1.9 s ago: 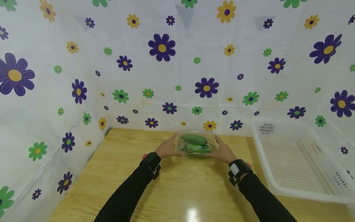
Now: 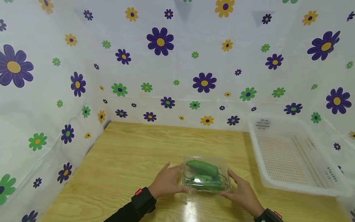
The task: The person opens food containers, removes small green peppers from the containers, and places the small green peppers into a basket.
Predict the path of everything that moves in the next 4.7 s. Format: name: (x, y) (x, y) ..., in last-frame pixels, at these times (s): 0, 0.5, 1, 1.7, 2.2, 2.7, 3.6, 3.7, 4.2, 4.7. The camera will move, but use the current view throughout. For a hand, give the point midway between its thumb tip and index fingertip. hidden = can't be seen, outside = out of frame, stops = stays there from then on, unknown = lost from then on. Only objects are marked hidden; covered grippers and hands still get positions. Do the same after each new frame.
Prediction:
left hand: (181, 172) (178, 172) (176, 177) (176, 181) (178, 182) (178, 183) (179, 184) (179, 184) (181, 181) (181, 185)
right hand: (215, 176) (211, 171) (177, 182) (176, 182) (177, 181) (179, 181) (179, 183) stops

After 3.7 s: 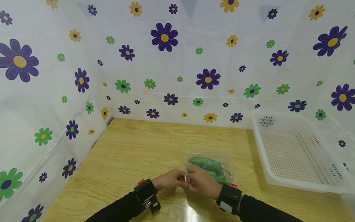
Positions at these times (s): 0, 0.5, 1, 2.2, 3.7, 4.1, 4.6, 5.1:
clear plastic clamshell container: (210, 170) (210, 169) (210, 170) (211, 172) (204, 166) stops
right hand: (182, 179) (183, 178) (184, 180) (182, 181) (204, 171) (207, 170) stops

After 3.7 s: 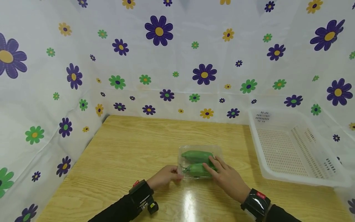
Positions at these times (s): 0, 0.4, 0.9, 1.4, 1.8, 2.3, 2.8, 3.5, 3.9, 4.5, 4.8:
right hand: (201, 167) (203, 167) (204, 166) (205, 165) (205, 162) (206, 154) (206, 153) (209, 174) stops

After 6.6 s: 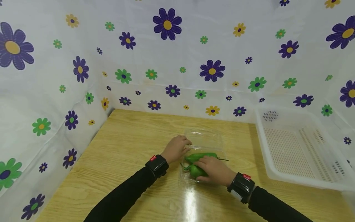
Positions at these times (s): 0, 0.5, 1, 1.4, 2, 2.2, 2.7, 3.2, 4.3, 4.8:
large plump green pepper: (200, 172) (200, 172) (204, 172) (214, 159) (269, 111) (277, 111) (278, 122) (274, 129) (274, 131) (281, 132)
right hand: (188, 167) (188, 168) (191, 168) (200, 155) (252, 114) (260, 114) (264, 125) (262, 131) (261, 130) (259, 123)

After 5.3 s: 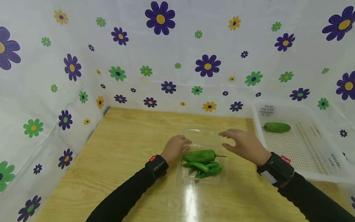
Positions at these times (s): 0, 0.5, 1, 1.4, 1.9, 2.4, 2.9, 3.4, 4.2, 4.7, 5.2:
slender curved green pepper: (198, 166) (195, 164) (194, 163) (194, 161) (208, 136) (259, 113) (273, 124) (269, 129) (269, 134) (270, 134) (274, 135)
right hand: (213, 138) (191, 163) (190, 163) (192, 158) (205, 135) (250, 113) (265, 125) (261, 130) (259, 134) (259, 134) (258, 121)

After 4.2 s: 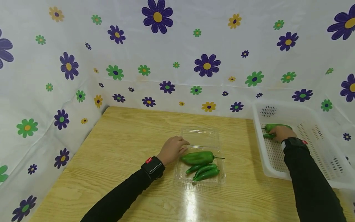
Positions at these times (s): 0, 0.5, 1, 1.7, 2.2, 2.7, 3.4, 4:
right hand: (260, 136) (260, 136) (259, 123) (203, 154) (198, 172) (199, 173) (198, 177) (196, 174)

